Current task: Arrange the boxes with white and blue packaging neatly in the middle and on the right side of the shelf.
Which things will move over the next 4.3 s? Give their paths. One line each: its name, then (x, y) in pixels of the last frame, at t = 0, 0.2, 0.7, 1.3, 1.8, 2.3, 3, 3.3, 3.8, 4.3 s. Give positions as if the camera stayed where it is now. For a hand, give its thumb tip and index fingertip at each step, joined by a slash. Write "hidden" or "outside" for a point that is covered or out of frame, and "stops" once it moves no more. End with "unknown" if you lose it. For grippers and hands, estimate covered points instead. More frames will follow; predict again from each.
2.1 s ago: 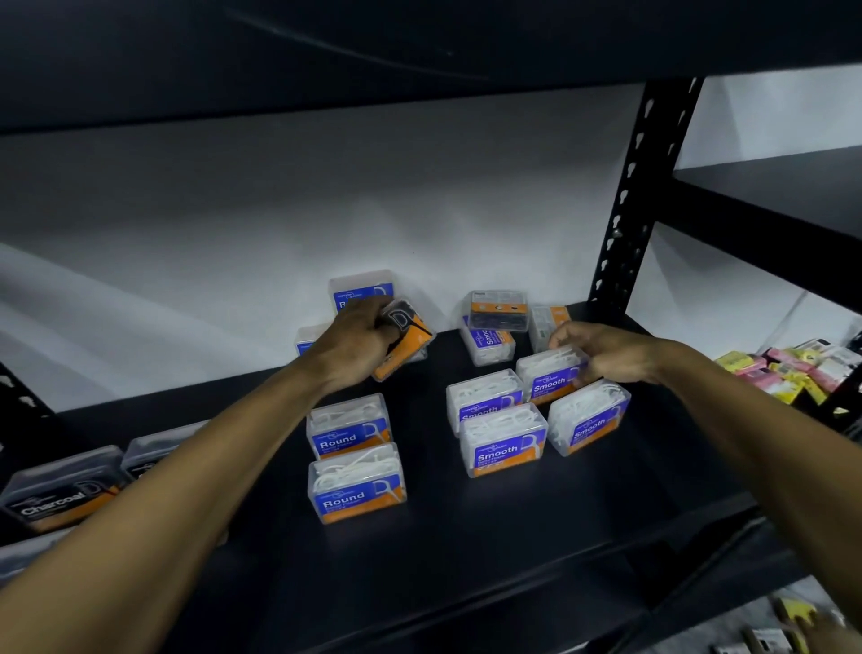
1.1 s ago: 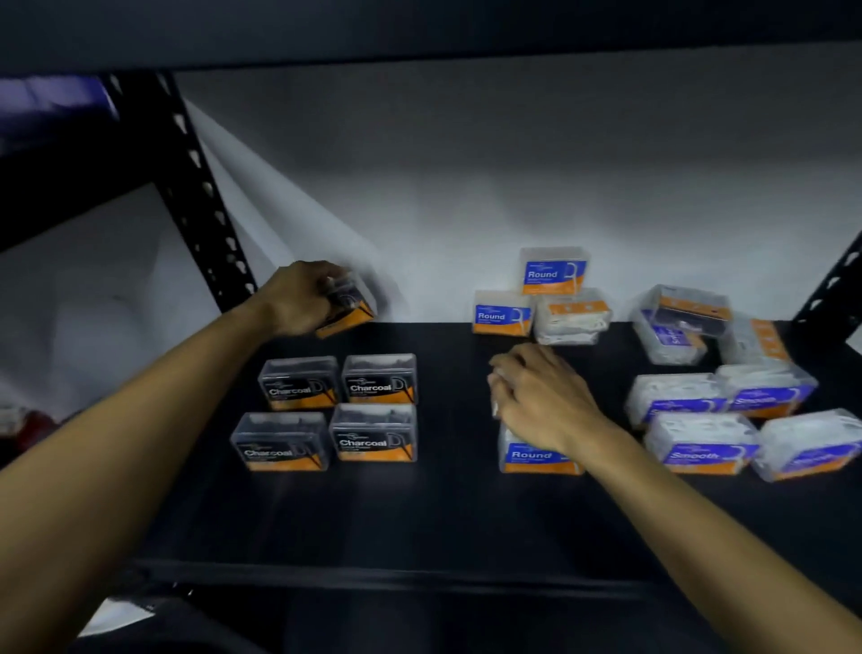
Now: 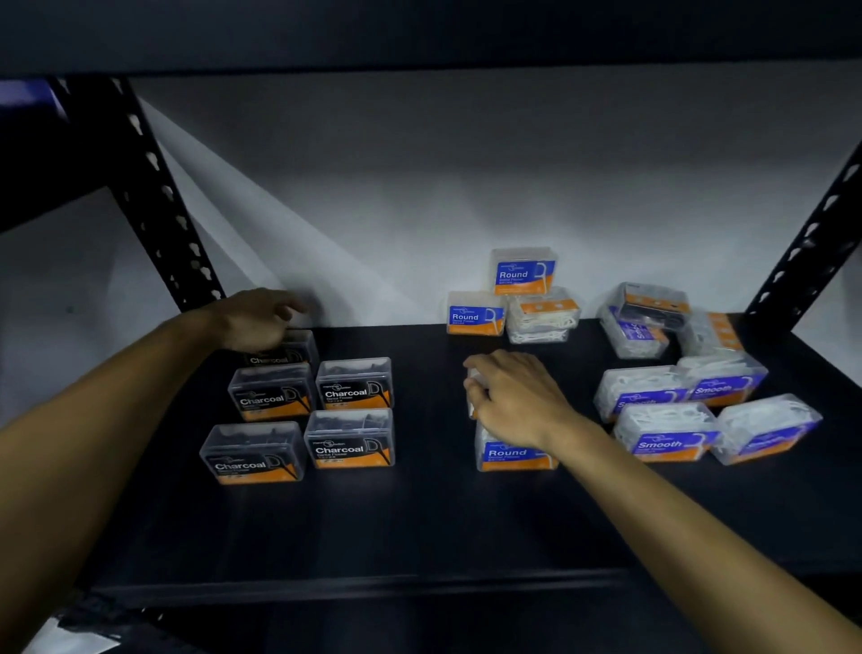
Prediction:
blue Round floss pick box: (475, 314) (475, 314) (475, 314) (488, 315) (453, 305) (459, 309) (485, 348) stops
blue Round floss pick box: (523, 271) (523, 271) (523, 271) (516, 273) (527, 258) (565, 312) (560, 347) (557, 357) (554, 362) (548, 364)
left hand: (283, 334)/(307, 308) (320, 314)/(344, 289) (473, 303)/(469, 268) (480, 319)/(473, 282) (450, 308)/(434, 280) (455, 312)/(450, 272) (481, 355)/(482, 328) (481, 357)/(484, 331) (507, 364)/(501, 338) (473, 392)/(471, 369)
right hand: (466, 377)/(464, 360) (465, 376)/(464, 357) (544, 273)/(543, 256) (531, 278)/(530, 242) (546, 262)/(539, 222) (581, 306)/(565, 266) (583, 346)/(565, 313) (577, 356)/(559, 323) (574, 360)/(557, 330) (567, 364)/(551, 334)

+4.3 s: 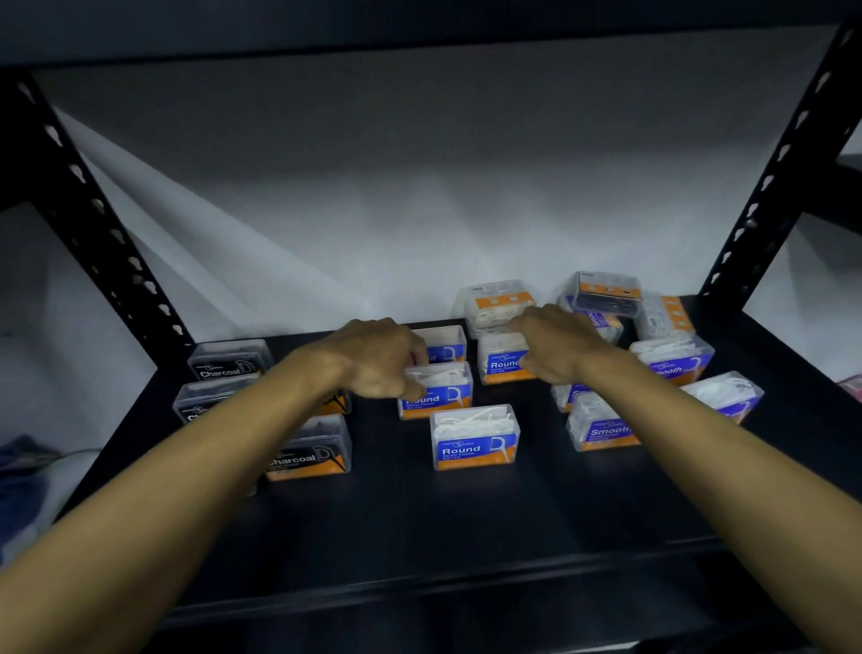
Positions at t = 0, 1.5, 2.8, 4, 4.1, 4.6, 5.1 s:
blue Round floss pick box: (474, 437) (439, 437) (426, 436) stops
blue Round floss pick box: (439, 345) (439, 345) (439, 345) (436, 343) (430, 341) (418, 344) (423, 346)
blue Round floss pick box: (505, 357) (513, 356) (513, 421) stops
left hand: (425, 391)/(425, 368) (441, 443)/(437, 406) (425, 440)/(426, 408) (433, 352)/(432, 332) (428, 352)/(427, 333) (415, 357)/(417, 335) (423, 309)/(415, 304)
right hand: (521, 356)/(506, 327) (540, 351)/(509, 320) (527, 425)/(502, 387) (498, 322)/(486, 270) (498, 321)/(486, 267) (499, 325)/(487, 281) (496, 314)/(486, 282)

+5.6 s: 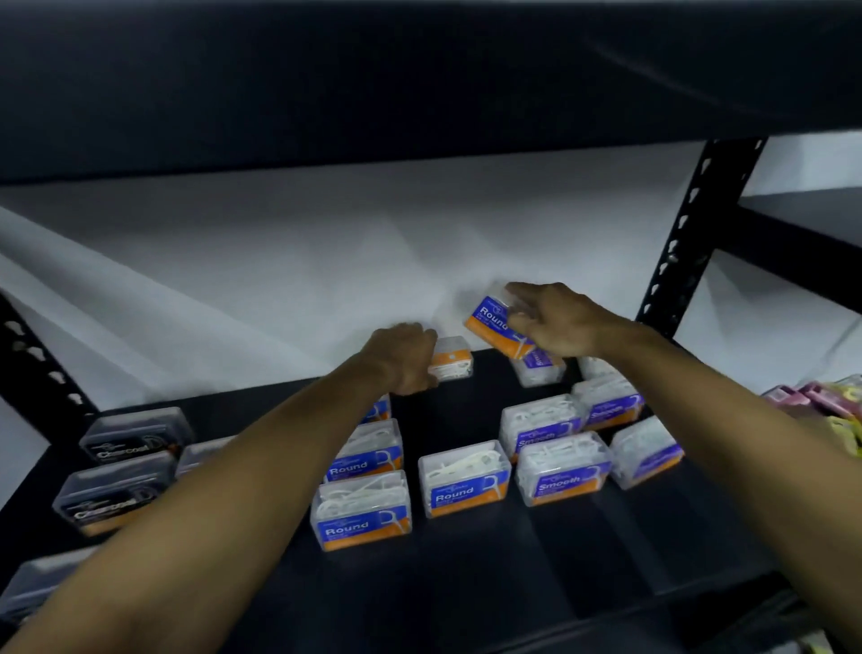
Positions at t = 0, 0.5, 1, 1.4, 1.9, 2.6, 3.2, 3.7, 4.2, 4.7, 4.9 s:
blue Round floss pick box: (501, 326) (536, 329) (529, 335) (492, 339) (445, 406) (442, 424) stops
blue Round floss pick box: (450, 360) (459, 358) (431, 329) (391, 326) (403, 331) (426, 376) (426, 385) (431, 387) (445, 380) stops
purple Smooth floss pick box: (595, 365) (595, 365) (595, 365) (595, 365) (595, 365) (595, 365) (595, 365) (595, 365) (595, 365) (623, 347) (631, 346)
left hand: (438, 381)/(430, 341) (444, 378)/(448, 337) (415, 313)/(423, 326) (371, 296)/(388, 316) (399, 317)/(383, 289) (425, 372)/(422, 352) (423, 386)/(424, 365) (434, 373)/(431, 358) (487, 331)/(475, 323) (568, 350)/(552, 313) (564, 349)/(548, 314)
right hand: (504, 315)/(506, 310) (545, 312)/(542, 312) (532, 316)/(526, 309) (491, 319)/(488, 298) (443, 412)/(422, 384) (442, 425)/(424, 397) (453, 426)/(435, 398) (466, 414)/(448, 383) (607, 331)/(595, 331) (631, 349)/(616, 353) (630, 349)/(615, 356)

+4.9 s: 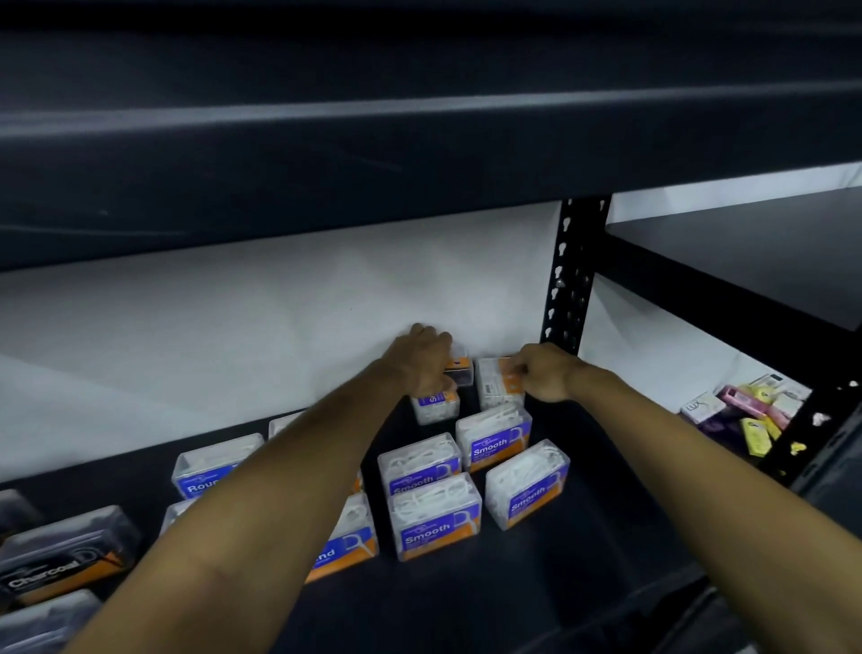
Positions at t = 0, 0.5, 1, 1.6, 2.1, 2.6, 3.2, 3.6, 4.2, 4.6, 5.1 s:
black Charcoal floss pick box: (458, 367) (406, 342) (332, 349) (335, 370) (306, 376) (276, 372) (265, 385) (264, 405) (119, 397) (79, 479) (93, 487)
purple Smooth floss pick box: (435, 402) (435, 402) (431, 396) (406, 374) (401, 374) (398, 372) (393, 418) (396, 420) (404, 418) stops
left hand: (456, 382)/(442, 348) (419, 373)/(397, 326) (366, 372)/(323, 322) (338, 367)/(315, 334) (322, 388)/(297, 368) (308, 389)/(301, 370) (308, 376)/(280, 367) (252, 393)/(266, 374) (101, 404)/(119, 369) (46, 486)/(97, 446) (59, 499)/(114, 463)
right hand: (517, 379)/(507, 386) (469, 359)/(458, 350) (400, 400)/(429, 370) (386, 365)/(404, 346) (379, 353)/(402, 350) (381, 350)/(400, 355) (395, 425)/(394, 397) (400, 426)/(401, 392) (297, 414)/(280, 387) (187, 484)/(192, 446) (189, 486)/(193, 446)

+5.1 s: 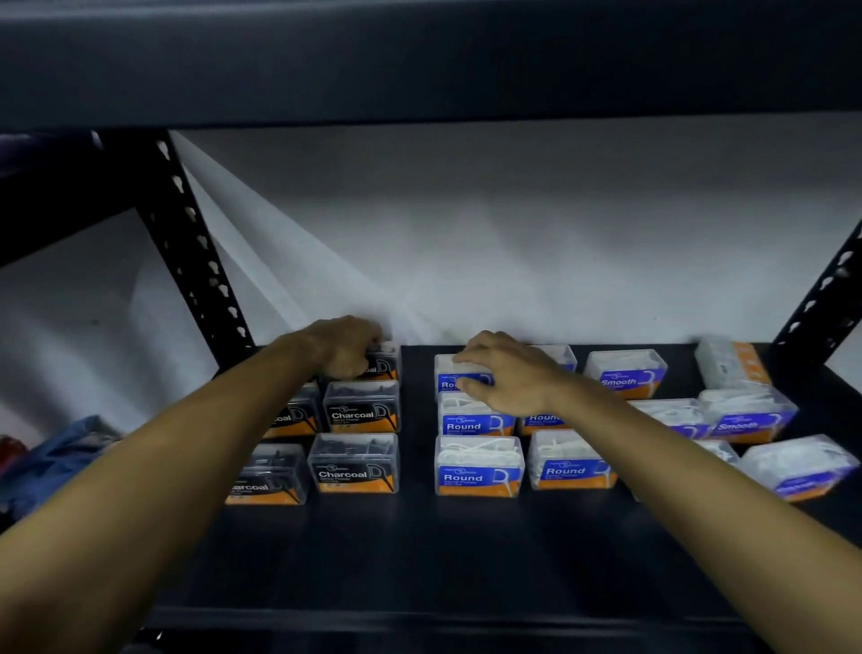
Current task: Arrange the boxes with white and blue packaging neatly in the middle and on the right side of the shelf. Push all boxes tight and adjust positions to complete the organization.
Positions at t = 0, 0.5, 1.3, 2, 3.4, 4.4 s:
purple Smooth floss pick box: (733, 364) (733, 364) (740, 363) (723, 359) (700, 365) (706, 373)
left hand: (355, 365)/(381, 350) (424, 317)/(436, 287) (670, 418)/(633, 354) (669, 420)/(634, 355) (668, 420)/(633, 355) (657, 367)/(631, 324)
right hand: (458, 381)/(453, 350) (511, 350)/(501, 331) (762, 363)/(753, 358) (700, 352)/(749, 316) (708, 360)/(687, 335) (717, 376)/(694, 343)

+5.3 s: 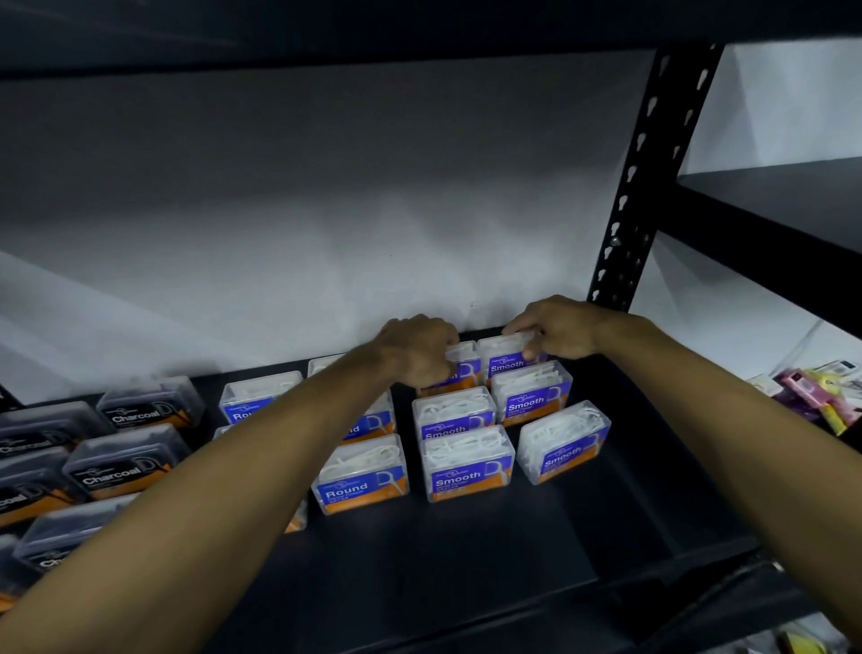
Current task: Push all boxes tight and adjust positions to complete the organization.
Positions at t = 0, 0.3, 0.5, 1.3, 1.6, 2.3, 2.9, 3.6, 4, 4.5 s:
purple Smooth floss pick box: (454, 413) (454, 413) (454, 413) (465, 397) (466, 395) (466, 394) (474, 386) stops
purple Smooth floss pick box: (532, 392) (532, 392) (532, 392) (522, 384) (523, 383) (522, 381) stops
purple Smooth floss pick box: (469, 464) (469, 464) (469, 464) (469, 464) (469, 464) (469, 464) (472, 462) (481, 420) (483, 414) (480, 410)
purple Smooth floss pick box: (563, 442) (563, 442) (563, 442) (563, 442) (563, 442) (563, 442) (563, 443) (536, 406) (534, 402) (542, 398)
left hand: (458, 367)/(459, 341) (462, 361)/(458, 330) (466, 367)/(463, 336) (463, 400)/(456, 366) (465, 396)/(460, 358) (464, 393)/(459, 355) (467, 480)/(474, 427) (468, 419)/(460, 385) (459, 426)/(453, 397) (478, 429)/(440, 326)
right hand: (523, 351)/(502, 336) (523, 349)/(504, 316) (530, 347)/(515, 323) (530, 378)/(513, 351) (528, 381)/(515, 348) (527, 380)/(516, 345) (567, 467)/(536, 398) (554, 414)/(543, 377) (547, 414)/(543, 374) (530, 419)/(566, 324)

